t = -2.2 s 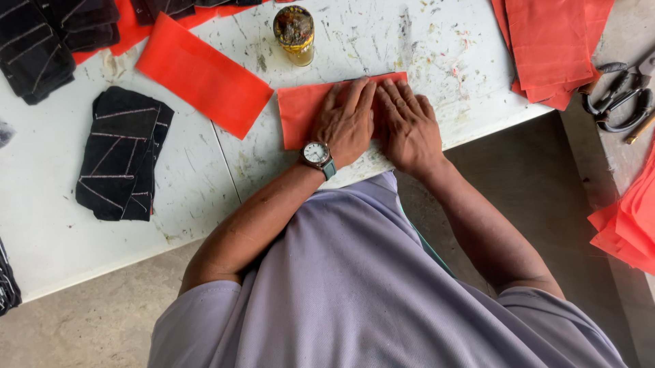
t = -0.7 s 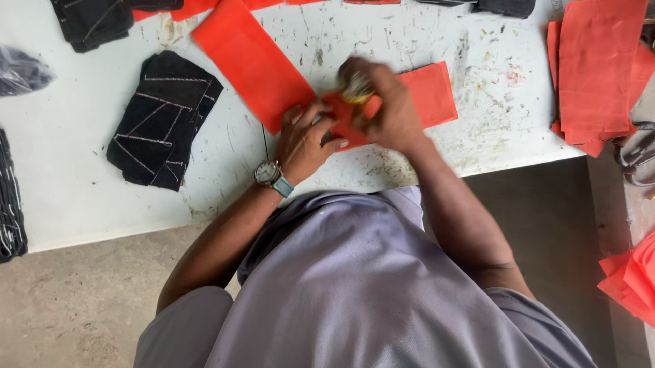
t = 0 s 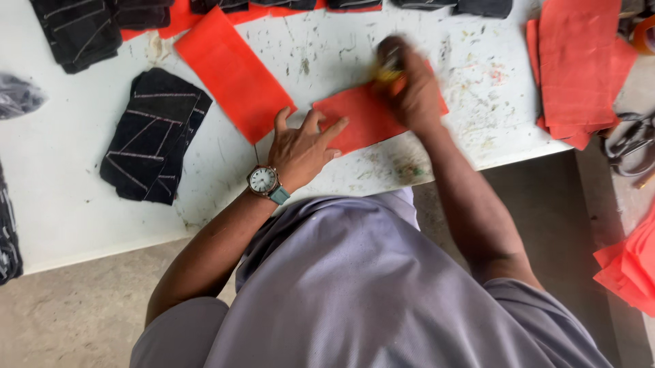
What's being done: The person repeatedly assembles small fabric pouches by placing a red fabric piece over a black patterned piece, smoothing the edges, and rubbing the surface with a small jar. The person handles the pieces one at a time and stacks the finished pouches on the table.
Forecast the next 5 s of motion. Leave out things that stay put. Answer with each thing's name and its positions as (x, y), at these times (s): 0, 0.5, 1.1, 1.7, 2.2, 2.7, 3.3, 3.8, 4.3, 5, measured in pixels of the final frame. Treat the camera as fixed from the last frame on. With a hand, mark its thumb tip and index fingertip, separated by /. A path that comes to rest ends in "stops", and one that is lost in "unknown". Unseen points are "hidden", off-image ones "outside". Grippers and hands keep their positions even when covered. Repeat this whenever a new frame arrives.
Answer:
small yellow jar: (390, 65) (432, 43) (439, 51) (412, 76) (447, 65) (453, 73) (455, 79) (424, 38) (414, 114) (423, 107)
red fabric piece with black patterned backing: (375, 112) (380, 105) (382, 111) (380, 121) (377, 104) (383, 103) (386, 111) (381, 106) (382, 105) (386, 99)
left hand: (336, 154)/(337, 126) (364, 142)/(365, 115) (389, 133)/(387, 100) (389, 134)/(387, 100) (387, 133)/(387, 94) (388, 129)/(392, 91) (366, 140)/(395, 91) (366, 135)/(395, 87) (349, 138)/(392, 82) (355, 134)/(395, 73)
right hand: (381, 83)/(394, 43) (418, 83)/(434, 41) (422, 78)/(461, 17) (420, 83)/(434, 24) (431, 96)/(446, 40) (440, 101)/(461, 49) (441, 92)/(467, 45) (423, 73)/(438, 25) (412, 120)/(425, 74) (427, 112)/(441, 68)

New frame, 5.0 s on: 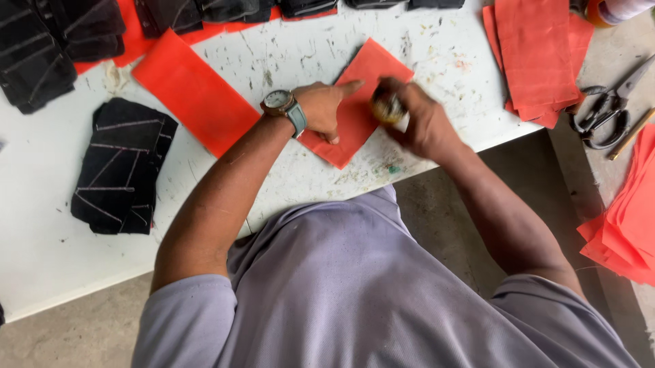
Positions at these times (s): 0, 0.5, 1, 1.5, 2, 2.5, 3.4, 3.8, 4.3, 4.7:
small yellow jar: (389, 105) (410, 54) (362, 146) (411, 83) (408, 69) (423, 81) (388, 133) (420, 75) (474, 88) (457, 71)
red fabric piece with black patterned backing: (353, 102) (353, 100) (353, 101) (346, 116) (346, 101) (346, 108) (347, 109) (344, 107) (355, 101) (370, 99)
left hand: (328, 140)/(358, 76) (321, 136)/(355, 81) (334, 140)/(352, 81) (345, 139)/(352, 105) (353, 131)/(359, 94) (350, 135)/(360, 99) (348, 132)/(359, 94) (348, 137)/(359, 99) (372, 115)/(353, 82) (354, 126)/(353, 92)
right hand: (393, 109)/(398, 65) (387, 95)/(393, 55) (374, 142)/(364, 106) (397, 111)/(403, 65) (390, 109)/(397, 65) (407, 116)/(414, 77) (389, 135)/(379, 102) (399, 113)/(404, 70) (435, 120)/(465, 74) (419, 108)/(432, 66)

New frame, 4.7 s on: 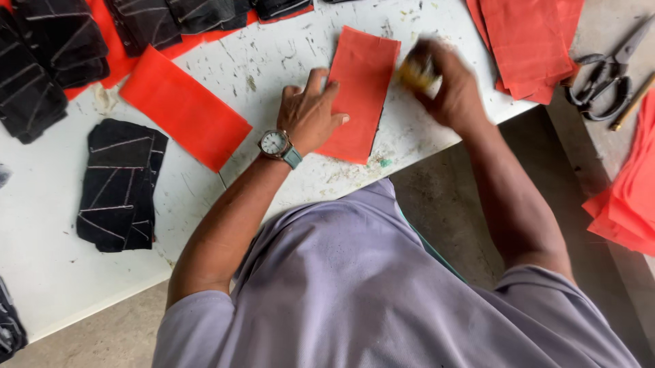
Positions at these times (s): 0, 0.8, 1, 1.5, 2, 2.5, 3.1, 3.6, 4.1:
small yellow jar: (420, 67) (379, 29) (387, 53) (378, 114) (420, 59) (373, 54) (359, 65) stops
red fabric piece with black patterned backing: (357, 95) (355, 98) (356, 107) (356, 100) (337, 123) (331, 99) (323, 106) (422, 111) hidden
left hand: (344, 124)/(340, 90) (346, 144)/(353, 96) (346, 145)/(353, 96) (347, 148)/(353, 97) (345, 203)/(346, 146) (259, 108)/(263, 98) (273, 111)/(274, 100) (273, 150)/(277, 115) (215, 140)/(203, 128)
right hand: (407, 101)/(413, 57) (377, 70)/(371, 24) (383, 73)/(379, 25) (379, 137)/(368, 98) (404, 86)/(457, 7) (360, 80)/(388, 7) (401, 107)/(439, 35) (450, 98)/(453, 71) unknown

